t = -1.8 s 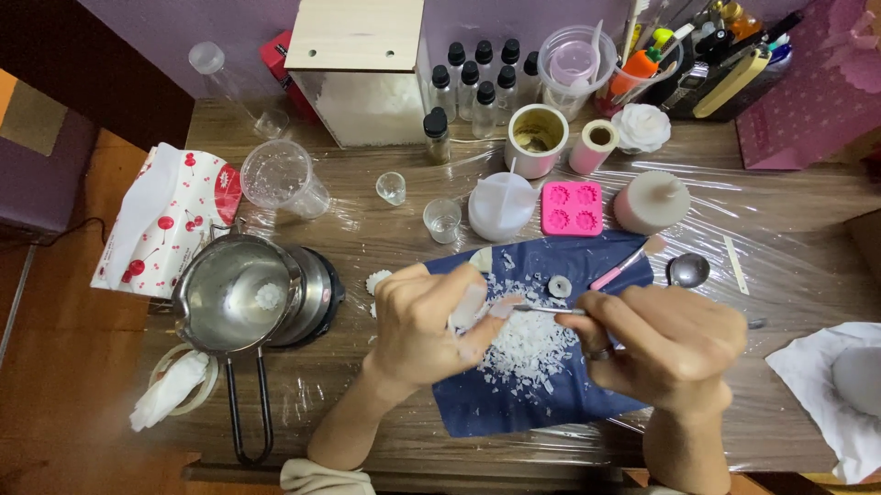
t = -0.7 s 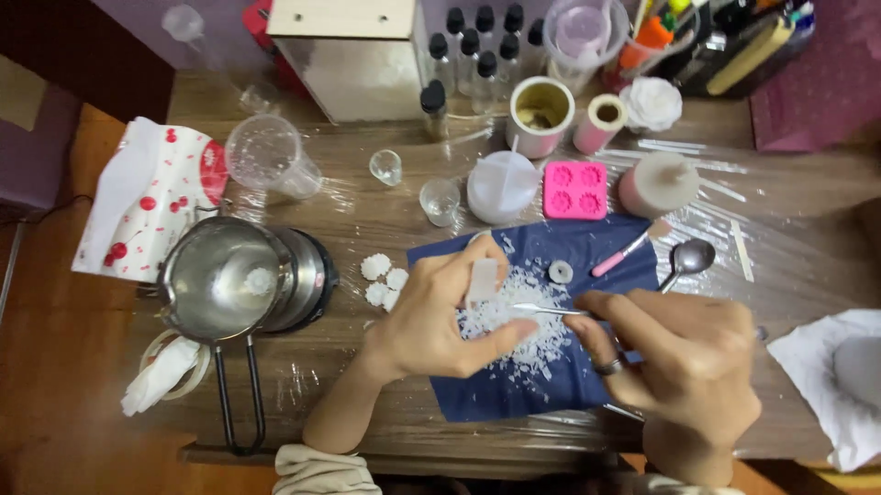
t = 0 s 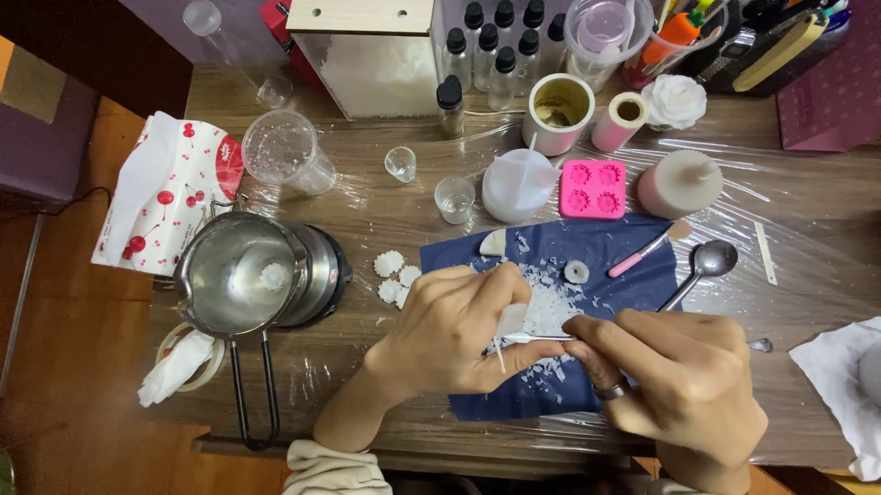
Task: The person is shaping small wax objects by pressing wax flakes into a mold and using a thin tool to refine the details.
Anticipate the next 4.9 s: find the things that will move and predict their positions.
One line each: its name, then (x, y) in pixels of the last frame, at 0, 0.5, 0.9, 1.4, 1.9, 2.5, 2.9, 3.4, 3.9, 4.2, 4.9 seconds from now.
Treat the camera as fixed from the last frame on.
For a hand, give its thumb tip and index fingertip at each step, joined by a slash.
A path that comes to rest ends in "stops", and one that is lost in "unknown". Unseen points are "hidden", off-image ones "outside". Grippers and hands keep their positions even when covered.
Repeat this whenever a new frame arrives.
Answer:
translucent white wax piece with wick: (511, 319) (514, 327) (509, 330) (498, 329) (493, 329) (470, 296) (472, 295) (494, 301) (506, 302) (508, 310) (504, 317)
thin metal sculpting tool: (553, 337) (563, 342) (564, 341) (557, 332) (548, 324) (589, 294) (577, 288) (575, 298) (567, 326) (558, 334) (557, 331)
left hand: (563, 354)/(514, 306) (568, 361)/(519, 317) (567, 352)/(514, 327) (565, 342)/(492, 336) (558, 331)/(484, 336) (533, 337)/(489, 317) (528, 291)/(521, 296) (544, 308)/(543, 291) (540, 348)/(543, 266) (558, 380)/(548, 281) (562, 345)/(526, 313)
right hand: (579, 341)/(574, 335) (606, 330)/(582, 334) (607, 322)/(583, 327) (582, 328)/(577, 319) (575, 319)/(566, 313) (609, 296)/(606, 276) (594, 289)/(597, 274) (597, 296)/(595, 281) (590, 331)/(584, 321) (578, 337)/(579, 335) (591, 324)/(585, 333)

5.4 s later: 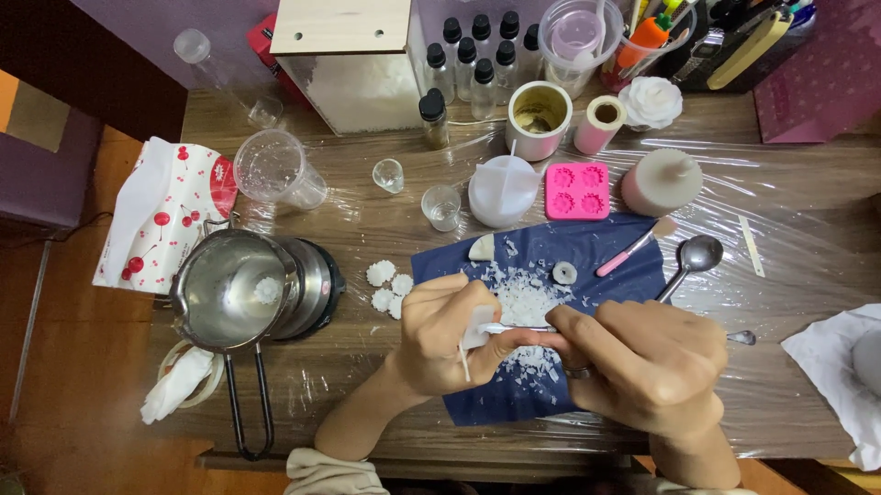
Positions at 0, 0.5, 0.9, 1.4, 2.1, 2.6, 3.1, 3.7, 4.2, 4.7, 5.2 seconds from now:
translucent white wax piece with wick: (476, 327) (467, 336) (478, 312) (477, 321) (470, 325) (467, 326) (455, 320) (480, 312) (477, 334) (473, 332) (483, 310)
thin metal sculpting tool: (533, 327) (531, 325) (531, 323) (534, 324) (532, 322) (528, 314) (543, 309) (533, 322) (533, 326) (542, 326) (531, 327)
left hand: (543, 344)/(488, 325) (531, 330)/(458, 344) (533, 332)/(486, 304) (522, 322)/(479, 320) (519, 318)/(455, 333) (529, 318)/(452, 338) (522, 315)/(450, 337) (535, 334)/(475, 316) (537, 332)/(464, 340) (531, 331)/(471, 339) (536, 348)/(482, 310)
right hand: (580, 312)/(558, 321) (562, 320)/(557, 313) (543, 328)/(555, 320) (526, 326)/(560, 317) (527, 326)/(555, 308) (563, 315)/(556, 302) (553, 315)/(563, 299) (544, 325)/(559, 312) (555, 332)/(566, 314) (562, 331)/(569, 311) (541, 330)/(559, 321)

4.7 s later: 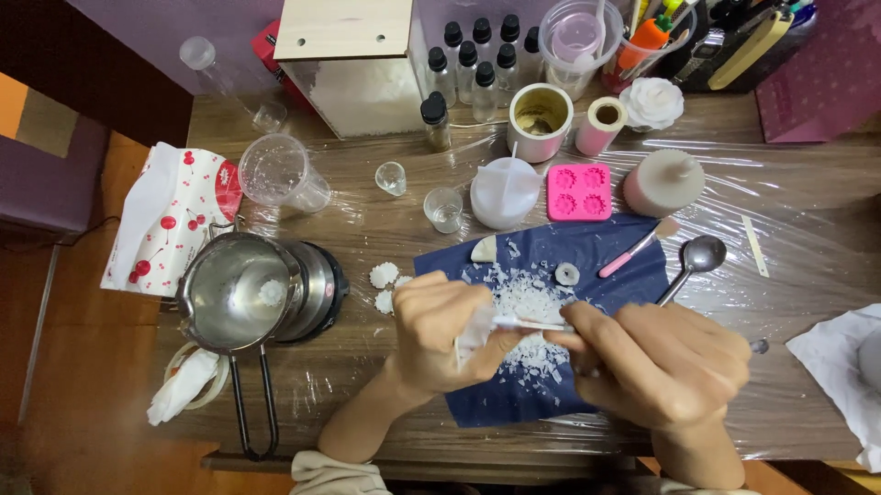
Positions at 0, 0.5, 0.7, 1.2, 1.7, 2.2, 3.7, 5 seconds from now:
translucent white wax piece with wick: (475, 331) (484, 310) (486, 309) (483, 319) (477, 325) (470, 327) (505, 299) (504, 294)
thin metal sculpting tool: (544, 326) (532, 327) (535, 323) (538, 323) (535, 320) (527, 316) (575, 302) (532, 316)
left hand: (533, 330)/(473, 339) (537, 347)/(484, 310) (535, 339)/(488, 309) (536, 332)/(473, 329) (533, 327)/(471, 331) (530, 321)/(456, 340) (487, 305)/(539, 276) (540, 321)/(535, 254)
right hand: (564, 330)/(571, 310) (543, 330)/(561, 320) (555, 321)/(568, 327) (559, 319)/(564, 322) (558, 319)/(560, 313) (565, 318)/(549, 302) (559, 305)/(584, 299) (547, 321)/(542, 310)

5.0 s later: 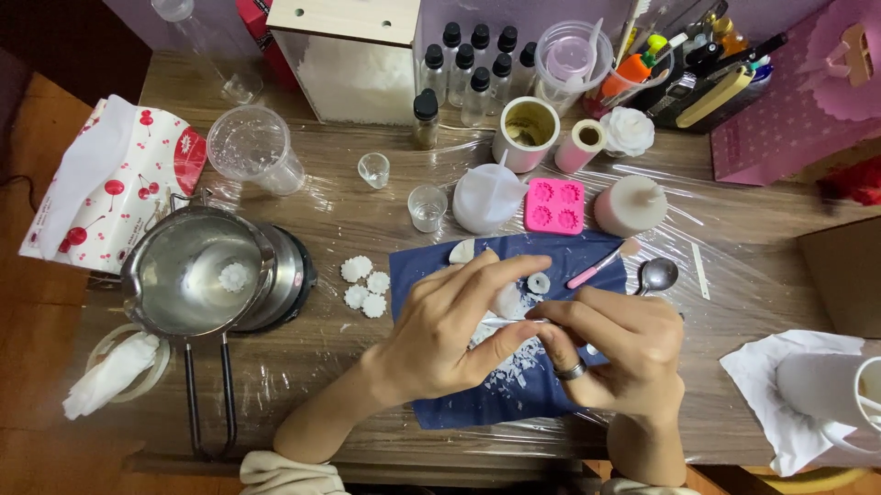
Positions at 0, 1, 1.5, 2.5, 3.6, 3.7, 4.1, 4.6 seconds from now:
translucent white wax piece with wick: (507, 298) (497, 308) (496, 309) (469, 316) (463, 287) (473, 278) (505, 288) (508, 292)
thin metal sculpting tool: (527, 322) (532, 330) (531, 328) (503, 305) (539, 330) (562, 326) (545, 325) (545, 364)
left hand: (541, 327)/(541, 261) (538, 344)/(502, 304) (541, 343)/(490, 304) (524, 312)/(458, 320) (504, 300)/(475, 292) (508, 310)/(488, 283) (506, 304)/(540, 271) (510, 309)/(527, 265)
right hand: (546, 328)/(535, 317) (558, 328)/(544, 315) (555, 319)/(538, 312) (551, 308)/(523, 282) (553, 332)/(551, 335) (575, 330)/(560, 318) (535, 324)/(528, 292) (543, 324)/(542, 323)

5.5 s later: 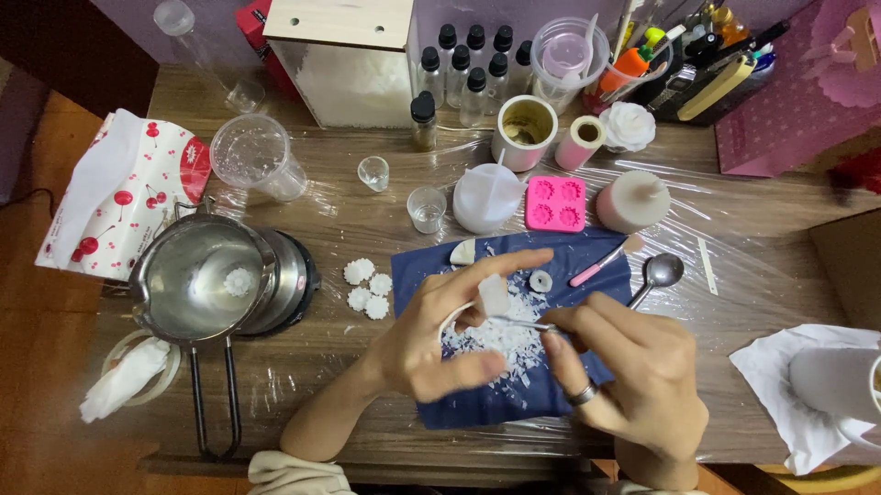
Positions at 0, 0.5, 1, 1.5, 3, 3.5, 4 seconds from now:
translucent white wax piece with wick: (493, 296) (485, 311) (478, 309) (480, 310) (466, 294) (472, 302) (475, 306)
thin metal sculpting tool: (534, 325) (522, 343) (518, 328) (522, 324) (515, 278) (505, 320) (502, 329)
left hand: (503, 364)/(539, 255) (531, 379)/(523, 297) (526, 355)/(512, 289) (534, 343)/(506, 293) (519, 291)/(480, 295) (521, 336)/(485, 295) (521, 356)/(510, 278)
right hand: (549, 337)/(545, 329) (560, 340)/(533, 327) (566, 323)/(525, 311) (585, 320)/(529, 305) (542, 281)/(526, 271) (537, 321)/(515, 305) (548, 324)/(513, 307)

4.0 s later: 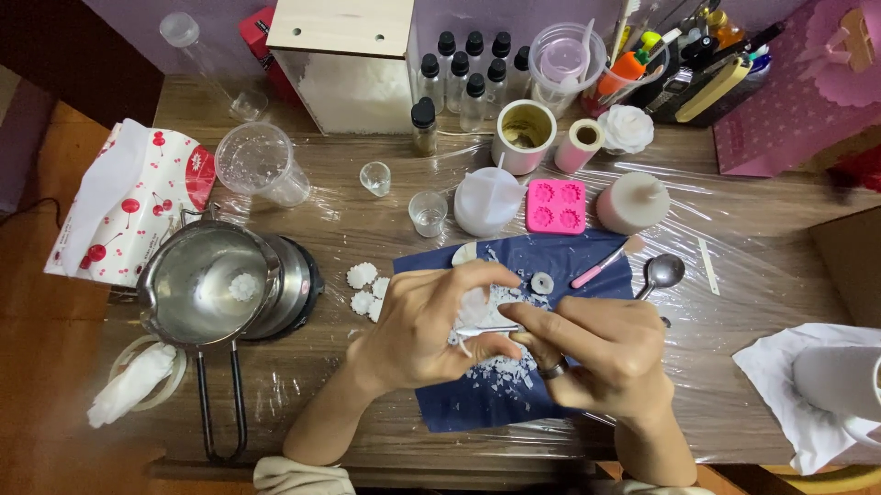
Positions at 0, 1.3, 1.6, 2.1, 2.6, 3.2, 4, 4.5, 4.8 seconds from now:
translucent white wax piece with wick: (474, 307) (460, 320) (459, 318) (457, 310) (427, 310) (472, 297) (469, 280) (498, 292) (508, 293)
thin metal sculpting tool: (501, 329) (485, 318) (489, 313) (520, 310) (535, 305) (531, 317) (539, 345) (537, 315) (557, 315)
left hand: (519, 355)/(508, 278) (511, 321)/(480, 324) (512, 322)/(476, 320) (519, 317)/(479, 322) (492, 301)/(490, 289) (501, 350)/(499, 284) (467, 268)/(502, 295) (488, 277)/(513, 269) (484, 267)/(513, 251)
right hand: (546, 324)/(512, 307) (537, 326)/(507, 293) (533, 318)/(511, 287) (569, 298)/(533, 290) (575, 302)/(548, 276) (551, 325)/(544, 288) (501, 339)/(525, 317) (518, 316)/(527, 282) (535, 309)/(532, 303)

